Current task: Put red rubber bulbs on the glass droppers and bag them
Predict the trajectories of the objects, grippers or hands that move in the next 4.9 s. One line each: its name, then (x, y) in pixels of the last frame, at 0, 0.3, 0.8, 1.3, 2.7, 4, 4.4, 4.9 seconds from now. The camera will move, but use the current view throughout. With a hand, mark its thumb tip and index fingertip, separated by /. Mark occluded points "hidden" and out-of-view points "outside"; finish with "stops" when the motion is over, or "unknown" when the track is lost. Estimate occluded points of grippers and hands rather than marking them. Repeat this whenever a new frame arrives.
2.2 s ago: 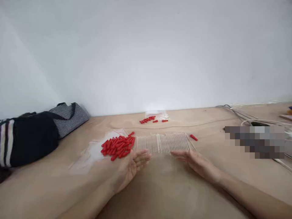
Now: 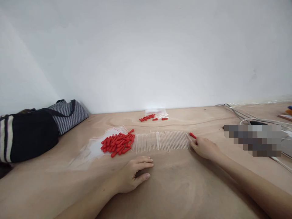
red rubber bulb: hidden hidden hidden hidden (146, 143) (152, 146) (153, 145) (153, 148)
clear glass dropper tube: (189, 139) (189, 134) (175, 139) (172, 136) (173, 143) (165, 145) (165, 146) (166, 148)
left hand: (149, 176)/(156, 167) (148, 177)/(156, 167) (135, 144)/(136, 141) (135, 142)/(136, 140) (147, 144)/(150, 139) (155, 147)/(157, 145) (156, 147)/(157, 144) (157, 149)/(159, 146)
right hand: (192, 144)/(196, 151) (191, 139)/(192, 143) (185, 144)/(180, 140) (178, 140)/(178, 143) (172, 144)/(169, 144) (168, 148)/(162, 146) (169, 148)/(162, 146) (169, 150)/(163, 148)

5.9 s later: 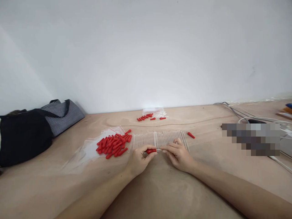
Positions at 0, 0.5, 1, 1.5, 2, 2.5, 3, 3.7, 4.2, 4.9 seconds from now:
red rubber bulb: (191, 135) (191, 135) (191, 135) (191, 135) (192, 134) (177, 140) (179, 140) (178, 145) stops
red rubber bulb: (151, 151) (149, 148) (184, 129) stops
clear glass dropper tube: (164, 150) (162, 149) (189, 138) (189, 140) stops
clear glass dropper tube: hidden hidden hidden hidden hidden hidden hidden hidden (148, 138) (145, 146)
left hand: (155, 153)/(156, 149) (152, 150)/(153, 144) (147, 149)/(149, 149) (146, 149)/(148, 151) (132, 139)/(132, 139) (128, 141)/(127, 140) (133, 141)/(133, 140) (153, 145)/(152, 150) (149, 140)/(149, 139) (147, 146)/(146, 149)
right hand: (166, 151)/(160, 151) (167, 148)/(163, 148) (189, 135)/(190, 140) (189, 135)/(190, 137) (189, 133)/(192, 136) (180, 139)/(175, 132) (177, 142)/(176, 138) (176, 145)/(180, 147) stops

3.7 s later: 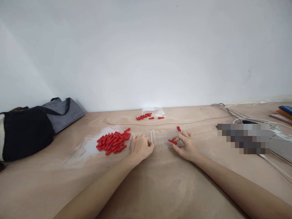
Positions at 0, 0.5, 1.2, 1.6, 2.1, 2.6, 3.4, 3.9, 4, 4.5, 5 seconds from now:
red rubber bulb: (172, 142) (173, 141) (173, 141) (171, 141) (167, 147) (164, 149) stops
clear glass dropper tube: hidden (146, 137) (143, 144) (153, 160) (152, 156) (152, 152) (152, 155) stops
left hand: (151, 143)/(149, 147) (147, 138)/(147, 137) (144, 144)/(144, 147) (149, 158)/(149, 159) (152, 156)/(153, 159) (151, 153)/(154, 155) stops
right hand: (173, 143)/(176, 145) (172, 143)/(176, 144) (173, 142)/(175, 143) (171, 143)/(168, 142) (167, 148)/(164, 147) (163, 152)/(161, 152) (162, 154)/(160, 156) (160, 156)/(160, 156) (160, 155)/(160, 156) stops

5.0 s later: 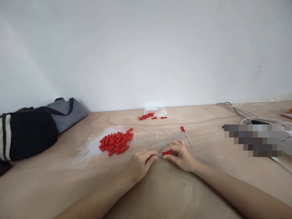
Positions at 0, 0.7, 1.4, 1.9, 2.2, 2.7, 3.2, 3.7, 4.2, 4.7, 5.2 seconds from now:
red rubber bulb: (167, 153) (186, 122) (186, 129) stops
clear glass dropper tube: (155, 156) (174, 130) (191, 139) hidden hidden hidden hidden hidden hidden (193, 140) (193, 140)
red rubber bulb: hidden hidden (125, 146) (125, 147) (139, 148) (149, 158) (148, 158) (147, 153) (149, 151) stops
clear glass dropper tube: hidden hidden hidden hidden hidden (184, 139) (184, 139) (168, 142) (164, 151) stops
left hand: (155, 156)/(158, 155) (143, 148)/(144, 144) (127, 148)/(127, 146) (126, 145)/(126, 147) (139, 149)/(140, 151) (149, 159)/(150, 160) (150, 159)/(151, 160) (148, 154)/(150, 154) (152, 151)/(154, 152) (155, 152)/(157, 151) (154, 153)/(154, 153)
right hand: (163, 157)/(162, 156) (183, 123)/(183, 120) (186, 129)/(191, 129) (181, 132)/(184, 135) (181, 137)/(185, 139) (186, 145)/(192, 149) (189, 147)/(194, 150) (178, 148)/(179, 151) (173, 151)/(176, 153) (167, 151)/(165, 153) (168, 151)/(164, 151)

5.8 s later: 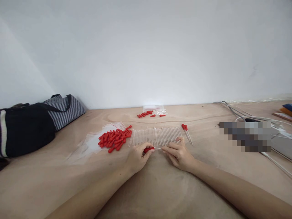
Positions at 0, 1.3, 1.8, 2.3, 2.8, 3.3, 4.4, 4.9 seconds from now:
red rubber bulb: (149, 149) (150, 153) (151, 154) (150, 153) (150, 151) (180, 126) (182, 127) (182, 127)
clear glass dropper tube: (163, 150) (164, 151) (164, 152) (164, 151) (163, 151) (185, 133) hidden hidden
red rubber bulb: hidden hidden hidden hidden hidden hidden (120, 146) (129, 141)
clear glass dropper tube: hidden hidden hidden hidden hidden hidden (180, 136) (180, 126)
left hand: (152, 150)/(153, 150) (155, 154)/(155, 153) (156, 155)/(155, 155) (155, 154)/(154, 156) (156, 155)/(154, 151) (141, 144)/(141, 143) (123, 145)/(120, 143) (130, 142)/(131, 144)
right hand: (167, 151)/(162, 151) (168, 151)/(161, 153) (166, 151)/(161, 154) (165, 151)/(161, 154) (164, 150)/(162, 153) (184, 131)/(185, 134) (184, 134)/(185, 138) (182, 130)/(182, 133)

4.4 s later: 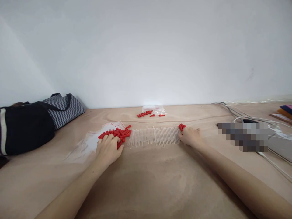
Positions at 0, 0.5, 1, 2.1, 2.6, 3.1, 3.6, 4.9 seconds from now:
red rubber bulb: (120, 145) (128, 140) (149, 148) (150, 152) (151, 154) (151, 154) (158, 139) (178, 127)
clear glass dropper tube: (178, 136) (179, 126) (165, 146) (163, 150) (164, 153) (164, 153) (171, 140) (182, 134)
left hand: (122, 144)/(119, 142) (130, 142)/(130, 143) (151, 150)/(153, 149) (153, 153)/(155, 151) (156, 156)/(157, 154) (156, 156)/(156, 148) (152, 153)/(150, 142) (125, 137)/(123, 137)
right hand: (182, 134)/(184, 138) (181, 130)/(181, 133) (171, 147)/(163, 147) (168, 152)/(160, 152) (168, 153)/(161, 154) (166, 152)/(161, 156) (173, 140)/(171, 142) (181, 133)/(181, 136)

